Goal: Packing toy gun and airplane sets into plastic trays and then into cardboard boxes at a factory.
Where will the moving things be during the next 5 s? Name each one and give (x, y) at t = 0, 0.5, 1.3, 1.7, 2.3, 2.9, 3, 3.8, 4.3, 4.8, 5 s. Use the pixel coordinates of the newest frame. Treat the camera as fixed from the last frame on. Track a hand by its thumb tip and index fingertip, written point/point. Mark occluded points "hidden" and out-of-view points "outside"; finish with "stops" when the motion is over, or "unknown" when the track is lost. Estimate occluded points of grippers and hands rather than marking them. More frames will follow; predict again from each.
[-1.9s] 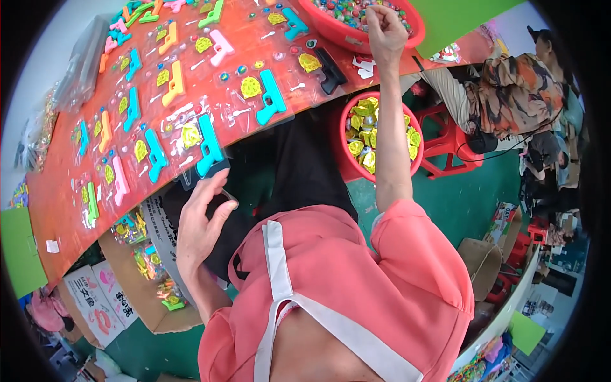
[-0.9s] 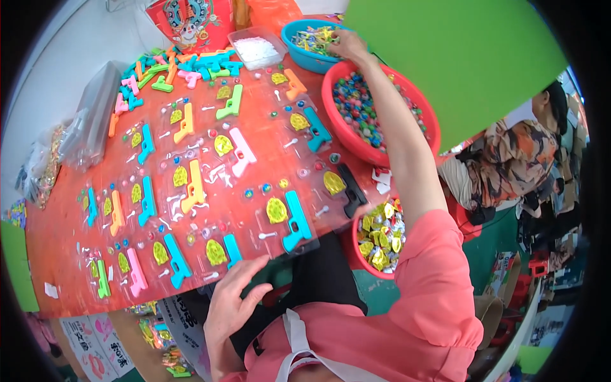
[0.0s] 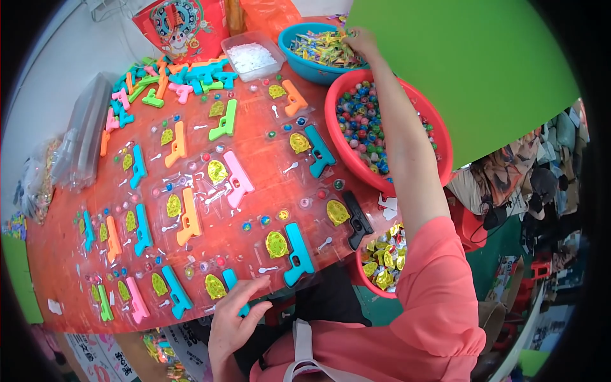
bunch of toy airplanes: (339, 40) (310, 82) (233, 245) (251, 241) (265, 245) (268, 243) (268, 242) (243, 234) (208, 278) (185, 294) (179, 298)
left hand: (271, 305)/(265, 280) (255, 229)/(261, 189) (215, 242)/(221, 223) (227, 237)/(246, 224) (255, 248)/(253, 228) (256, 244)/(257, 228) (256, 244)/(256, 227) (206, 244)/(228, 220) (191, 278)/(198, 266) (172, 296)/(170, 282) (169, 307)/(167, 288)
right hand: (340, 40)/(347, 29) (313, 73)/(308, 70) (253, 206)/(243, 178) (337, 65)/(334, 49) (351, 53)/(360, 49) (364, 42)/(368, 36) (364, 37)/(369, 32) (249, 154)/(245, 143) (213, 291)/(207, 272) (186, 294)/(176, 277) (181, 293)/(168, 272)

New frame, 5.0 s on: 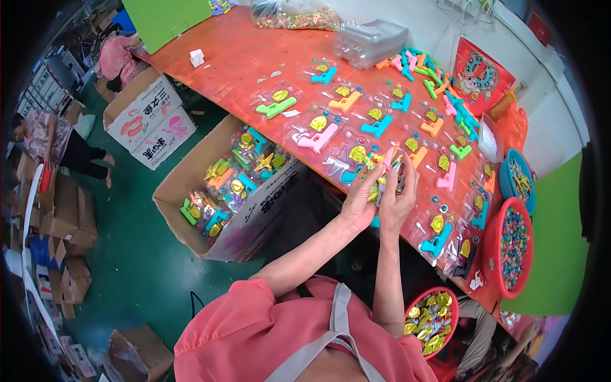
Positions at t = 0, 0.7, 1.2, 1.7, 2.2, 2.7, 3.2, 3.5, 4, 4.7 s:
bunch of toy airplanes: (385, 172) (394, 187) (390, 237) (404, 278) (411, 274) (409, 275) (406, 277) (409, 278) (407, 275) (406, 261)
orange toy airplane: hidden hidden hidden hidden (477, 266) (472, 261) (451, 252) (449, 253) (451, 257) hidden
left hand: (379, 166)/(380, 160) (390, 174)/(395, 171) (393, 227)/(398, 223) (411, 273)/(416, 270) (419, 265)/(424, 259) (417, 265)/(421, 258) (415, 268)/(418, 263) (417, 268)/(421, 263) (416, 265)/(419, 261) (407, 220)/(424, 243)
right hand: (394, 172)/(404, 157) (426, 184)/(425, 174) (426, 223)/(423, 218) (420, 269)/(423, 267) (486, 276)/(486, 275) (477, 272)/(480, 267) (460, 261)/(463, 257) (456, 260)/(462, 254) (443, 258)/(452, 251) (422, 252)/(427, 244)

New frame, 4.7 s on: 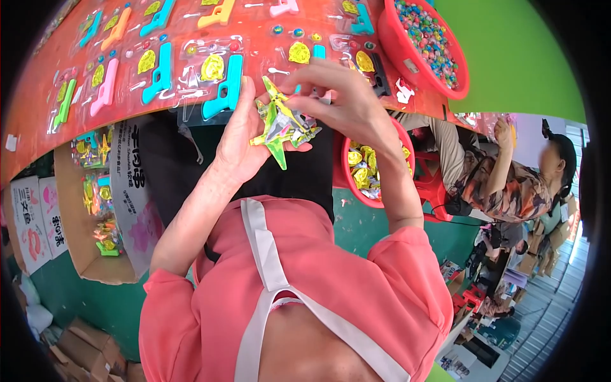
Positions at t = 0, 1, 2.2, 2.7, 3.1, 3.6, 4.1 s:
bunch of toy airplanes: (284, 124) (288, 135) (275, 107) (231, 144) (229, 136) (228, 139) (189, 159)
grey toy airplane: hidden hidden (331, 66) (283, 65) (282, 71) hidden hidden
pink toy airplane: hidden hidden (283, 88) (233, 124) (228, 112) (226, 108) (210, 78)
left hand: (242, 78)/(295, 88) (268, 95)/(303, 97) (269, 91)/(276, 74) (220, 140)/(229, 117) (213, 126)/(226, 106) (224, 125)/(231, 98) (180, 153)/(172, 121)
right hand: (293, 101)/(293, 88) (290, 119)/(292, 102) (340, 48)/(335, 39) (302, 62)/(300, 55) (300, 73)/(295, 65) (236, 126)/(232, 97) (221, 69)/(227, 61)

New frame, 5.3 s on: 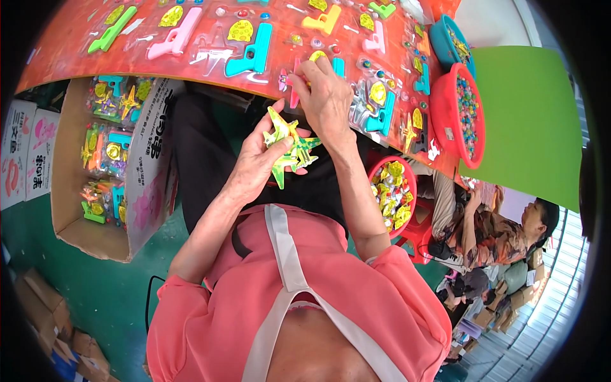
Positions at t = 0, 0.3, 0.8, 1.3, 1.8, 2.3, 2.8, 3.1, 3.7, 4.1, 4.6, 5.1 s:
bunch of toy airplanes: (288, 147) (281, 142) (263, 112) (256, 96) (229, 120) (222, 109) (241, 87) hidden hidden hidden hidden hidden
green toy airplane: hidden hidden hidden hidden (221, 39) (211, 52) stops
green camouflage toy airplane: (302, 150) (295, 143) (288, 119) (280, 92) (242, 120) (236, 109) (259, 93) (314, 56) (344, 29) (299, 3) (294, 5) (295, 6)
yellow-green toy airplane: hidden hidden hidden hidden (212, 114) (205, 104) (230, 84) (249, 75) (268, 83) (260, 87) (266, 79) (301, 72)
left hand: (290, 137)/(283, 104) (270, 119)/(276, 100) (220, 89)/(268, 76) (211, 88)/(252, 73) (224, 116)/(223, 96) (212, 105)/(216, 86) (212, 72)/(241, 57) (228, 61)/(262, 55) (251, 67)/(283, 62) (240, 70)/(272, 67) (232, 60)/(281, 58) (269, 47)/(320, 55)
right hand: (296, 77)/(305, 73) (305, 79)/(309, 78) (278, 144)/(271, 130) (260, 151)/(250, 140) (240, 38)/(242, 32) (236, 51)/(235, 47) (250, 88)/(254, 74) (325, 46)/(320, 38) (363, 30)/(358, 33) outside/(316, 1) (304, 10)/(309, 9) (334, 55)/(329, 53)

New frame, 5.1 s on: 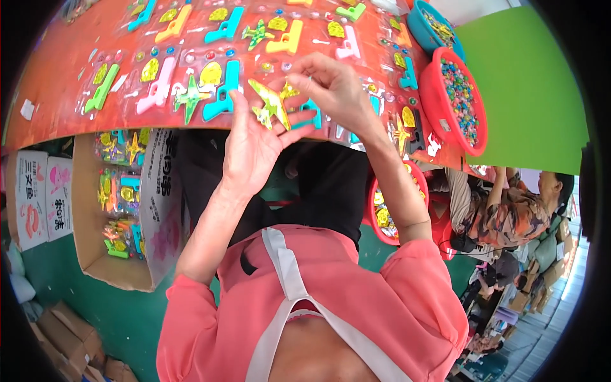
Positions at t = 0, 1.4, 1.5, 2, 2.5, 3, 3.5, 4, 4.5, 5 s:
yellow-green toy airplane: (272, 102) (320, 38) stops
bunch of colorful toy airplanes: hidden hidden hidden hidden (449, 34) (463, 30) (459, 26) (370, 84) (333, 106) (328, 115)
yellow toy airplane: hidden hidden hidden hidden hidden hidden hidden (364, 67) (330, 90) (393, 49)
left hand: (230, 91)/(284, 83) (303, 118)/(320, 113) (295, 115)/(312, 110) (316, 84)/(326, 84) (334, 84)/(342, 83) (382, 59)/(383, 66) (374, 51)/(376, 59) (354, 34)/(385, 55) (315, 63)/(346, 69) (327, 84)/(339, 81)
right hand: (294, 80)/(291, 78) (355, 22)/(354, 16) (395, 9)/(394, 5) (443, 33)/(456, 36) (449, 37)/(455, 40) (464, 30)/(469, 33) (463, 30)/(463, 32) (383, 82)/(374, 72) (347, 109)/(358, 89) (403, 53)/(399, 51)

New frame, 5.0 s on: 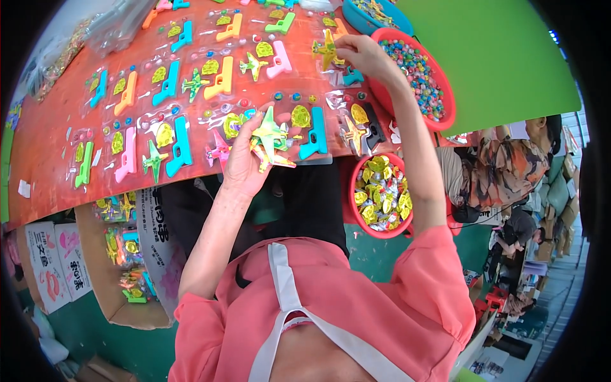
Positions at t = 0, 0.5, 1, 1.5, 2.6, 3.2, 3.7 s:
bunch of colorful toy airplanes: (269, 141) (267, 150) (267, 149) (260, 128) (248, 135) (233, 122) (226, 124)
yellow toy airplane: (327, 49) (331, 65) (329, 73) hidden (329, 72) stops
light green toy airplane: (269, 133) (265, 141) (264, 139) (256, 118) (324, 32) (315, 30) (301, 27)
green camouflage toy airplane: hidden hidden hidden hidden (246, 107) (226, 100) (208, 109)
left hand: (258, 114)/(274, 105) (247, 125)/(271, 114) (244, 123)/(270, 111) (226, 103)/(261, 91) (237, 115)/(256, 116) (223, 102)/(238, 105) (202, 107)/(227, 98)
right hand: (335, 51)/(333, 49) (337, 68)/(338, 68) (328, 75)/(325, 69) (274, 99)/(270, 93) (333, 30)/(333, 31) (278, 30)/(276, 28) (228, 130)/(233, 113)

